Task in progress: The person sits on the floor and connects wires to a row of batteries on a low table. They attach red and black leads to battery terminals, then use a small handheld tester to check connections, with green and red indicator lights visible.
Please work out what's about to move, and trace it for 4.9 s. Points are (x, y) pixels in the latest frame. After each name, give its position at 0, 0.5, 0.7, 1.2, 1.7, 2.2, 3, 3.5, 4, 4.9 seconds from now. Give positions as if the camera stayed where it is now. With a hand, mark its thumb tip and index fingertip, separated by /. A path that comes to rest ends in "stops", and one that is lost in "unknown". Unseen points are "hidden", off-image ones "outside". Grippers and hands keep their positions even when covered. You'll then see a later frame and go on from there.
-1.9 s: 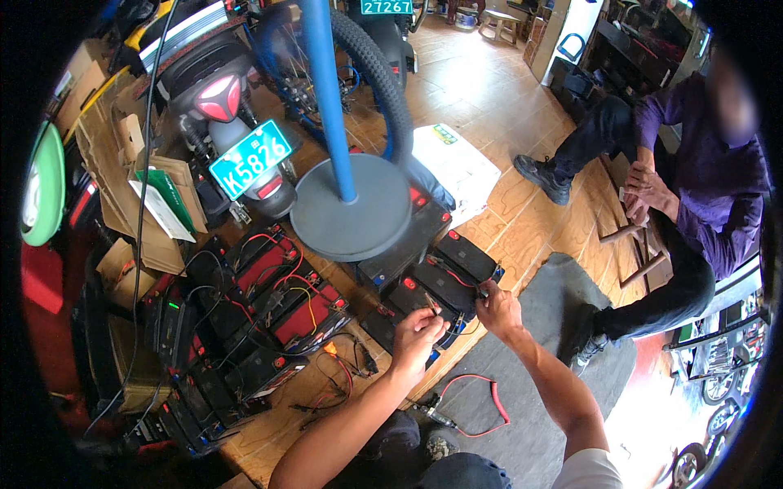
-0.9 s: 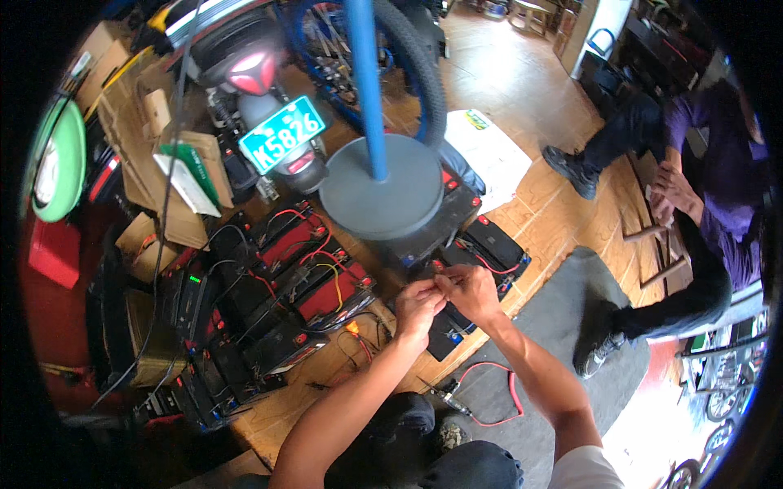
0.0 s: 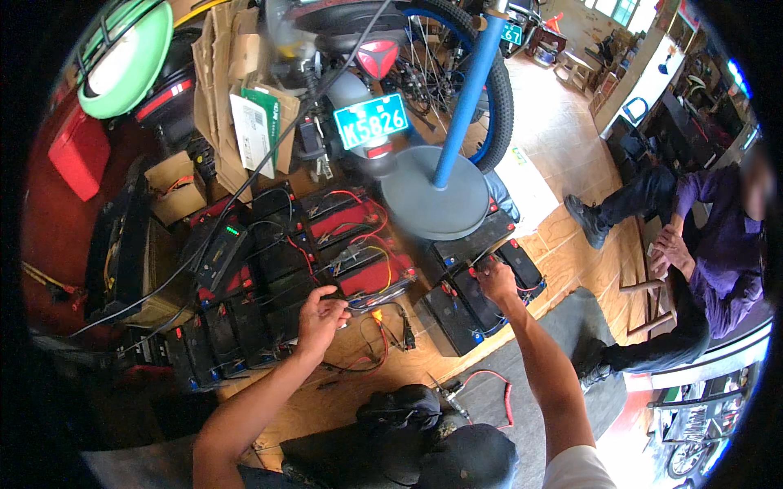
red and black lead with orange socket: (378, 320) (378, 320) (378, 320) (378, 320) (365, 324) (360, 293) (400, 336) (391, 345) (382, 293) (465, 296)
left hand: (344, 303)/(336, 289) (306, 312)/(300, 299) (302, 333)/(301, 328) (326, 360)/(323, 357) (376, 397)/(377, 366) (349, 346)/(363, 320) (338, 348)/(356, 344) (342, 344)/(338, 356) (325, 305)/(330, 321) (404, 332)/(416, 348)
right hand: (479, 272)/(485, 277) (479, 270)/(484, 271) (433, 314)/(434, 310) (367, 349)/(374, 357) (388, 379)/(383, 374) (389, 333)/(393, 312) (382, 337)/(378, 335) (380, 317)/(368, 317) (398, 338)/(384, 353) (494, 337)/(483, 318)

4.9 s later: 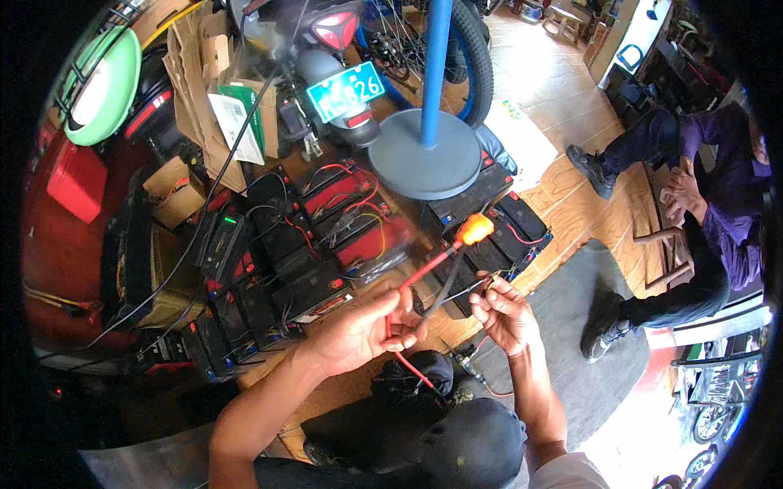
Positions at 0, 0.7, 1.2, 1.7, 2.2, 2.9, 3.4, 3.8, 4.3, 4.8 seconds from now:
red and black lead with orange socket: (453, 249) (495, 318) (465, 353) (463, 361) (458, 360) (466, 306) (447, 288) (466, 280) (483, 284) (475, 283)
left hand: (390, 292)/(405, 308) (420, 322)/(431, 306) (443, 328)/(442, 313) (444, 325)/(454, 309) (456, 319)/(470, 308) (460, 323)/(465, 308) (443, 294)/(445, 288) (472, 282)/(465, 273) (499, 283)/(488, 275) (490, 282)/(480, 276)
right hand: (495, 293)/(483, 274) (506, 293)/(496, 295) (491, 306)/(487, 299) (490, 300)/(488, 292) (512, 262)/(488, 268) (566, 211)/(566, 202) (550, 200)/(545, 193) (525, 192)/(523, 194) (518, 207)/(520, 207) (517, 201)/(521, 204)

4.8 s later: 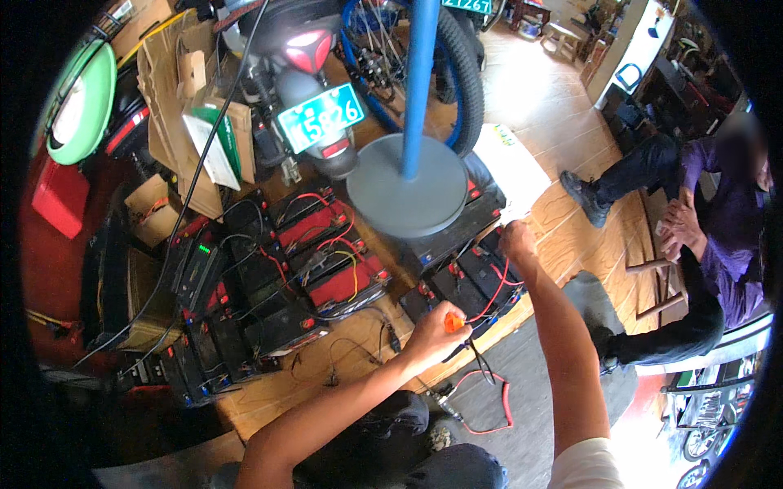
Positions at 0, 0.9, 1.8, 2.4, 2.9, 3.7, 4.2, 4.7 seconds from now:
red and black lead with orange socket: (455, 322) (454, 310) (440, 306) (436, 300) (433, 302) (436, 303) (437, 304) (428, 298)
black charger plug with cord: (394, 341) (392, 338) (413, 310) (420, 293) (417, 296) (420, 298) (422, 298) (413, 292)
left hand: (469, 327)/(459, 319) (404, 354)/(406, 347) (403, 303)/(401, 293) (410, 285)/(403, 285) (407, 283)/(400, 294) (410, 288)/(403, 295) (419, 295)/(418, 292) (417, 288)/(418, 289)
right hand: (504, 234)/(508, 237) (448, 325)/(448, 303) (437, 319)/(432, 296) (433, 314)/(435, 292) (432, 311)/(437, 293) (434, 315)/(439, 295) (437, 315)/(441, 295) (429, 307)/(430, 288)

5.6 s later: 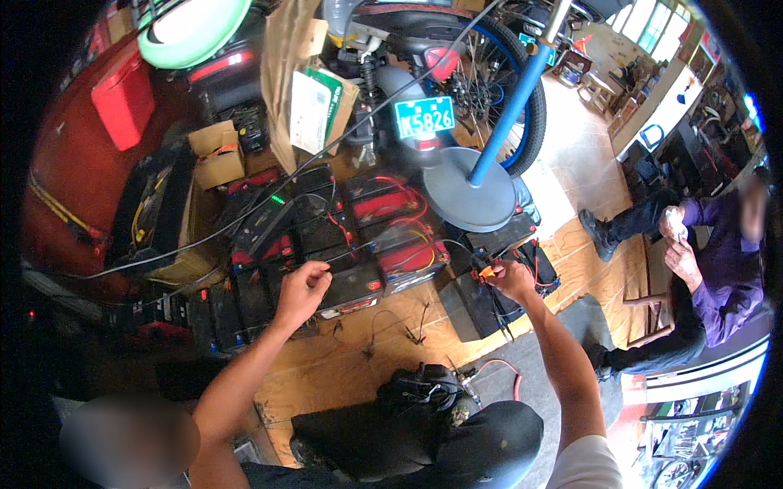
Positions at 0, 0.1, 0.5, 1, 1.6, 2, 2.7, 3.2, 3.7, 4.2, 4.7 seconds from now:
dark jumper wire with alligator clips: (389, 313) (389, 313) (389, 313) (389, 313) (389, 313) (389, 313) (386, 337) (389, 334) (376, 333) (369, 336) (371, 320)
thin reddish-black jumper wire with clips: (347, 340) (347, 340) (347, 340) (347, 340) (347, 340) (347, 340) (368, 341) (373, 343) (364, 346) (347, 380) (327, 383)
left hand: (331, 277)/(328, 269) (335, 282)/(332, 274) (344, 346)/(346, 340) (314, 365)/(314, 360) (320, 361)/(320, 359) (321, 363)/(321, 358) (375, 350)/(363, 329) (381, 349)/(376, 338) (381, 349)/(372, 336) (377, 361)/(370, 356) (361, 343)/(358, 342)
right hand: (488, 279)/(496, 272) (492, 272)/(501, 266) (437, 255)/(445, 251) (405, 330)/(415, 321) (417, 316)/(427, 304) (418, 322)/(435, 317) (398, 334)/(405, 337) (374, 311)/(381, 322) (365, 317)/(370, 326) (373, 335)/(376, 337) (387, 322)/(387, 313)

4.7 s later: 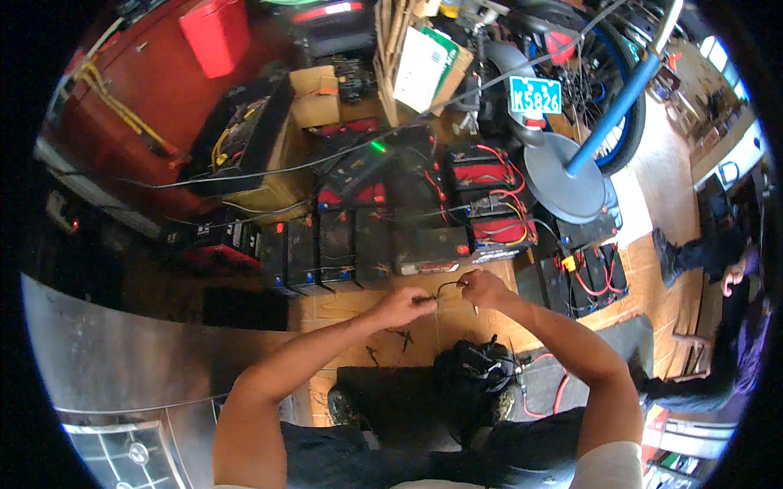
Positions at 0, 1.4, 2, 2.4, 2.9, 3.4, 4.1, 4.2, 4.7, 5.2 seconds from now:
dark jumper wire with alligator clips: (448, 285) (425, 302) (451, 305) (457, 307) (472, 315) stops
thin reddish-black jumper wire with clips: (389, 339) (391, 331) (419, 321) (410, 333) (408, 324) stops
left hand: (435, 305)/(430, 304) (422, 310)/(416, 310) (421, 326)/(424, 310) (426, 315)/(427, 303) (412, 267)/(412, 264) (360, 234)/(360, 233) (351, 238)/(350, 236) (352, 237)/(352, 235) (354, 237)/(354, 234) (379, 226)/(374, 214)
right hand: (462, 291)/(462, 282) (427, 303)/(434, 313) (456, 306)/(468, 295) (455, 302)/(462, 288) (452, 302)/(458, 290) (446, 272)/(449, 265) (444, 261)/(443, 254) (445, 261)/(444, 254) (441, 261)/(439, 252) (422, 259)/(412, 249)

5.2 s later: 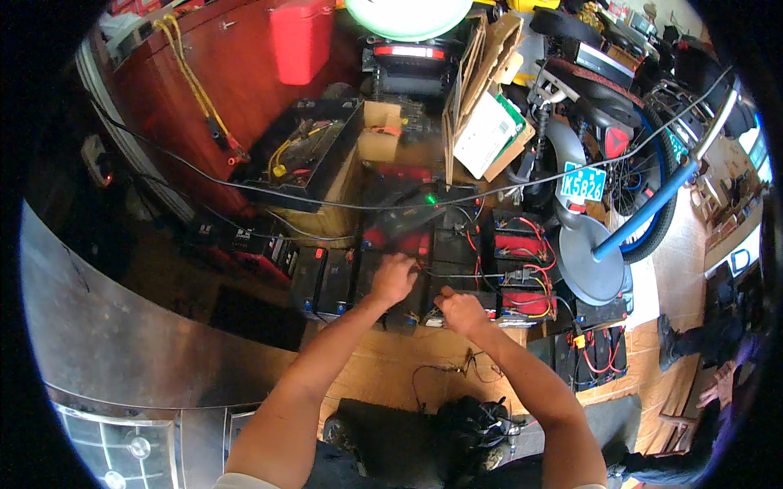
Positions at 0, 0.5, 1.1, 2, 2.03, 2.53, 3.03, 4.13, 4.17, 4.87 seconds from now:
green jumper wire with clips: (438, 279) (437, 278) (446, 273) (452, 276) (451, 277) (402, 289) (402, 282) hidden hidden hidden
left hand: (414, 275)/(411, 262) (433, 265)/(427, 251) (433, 255)/(438, 249) (429, 266)/(428, 258) (429, 266)/(428, 257) (388, 269)/(387, 261) (382, 263)/(384, 262) (348, 256)/(345, 242) (349, 257)/(346, 242) (343, 263)/(338, 255)
right hand: (448, 314)/(440, 303) (447, 313)/(443, 308) (444, 314)/(440, 308) (450, 310)/(442, 297) (449, 310)/(442, 297) (404, 317)/(412, 308) (407, 319)/(403, 304) (376, 309)/(373, 299) (376, 309)/(372, 300) (368, 314)/(362, 306)

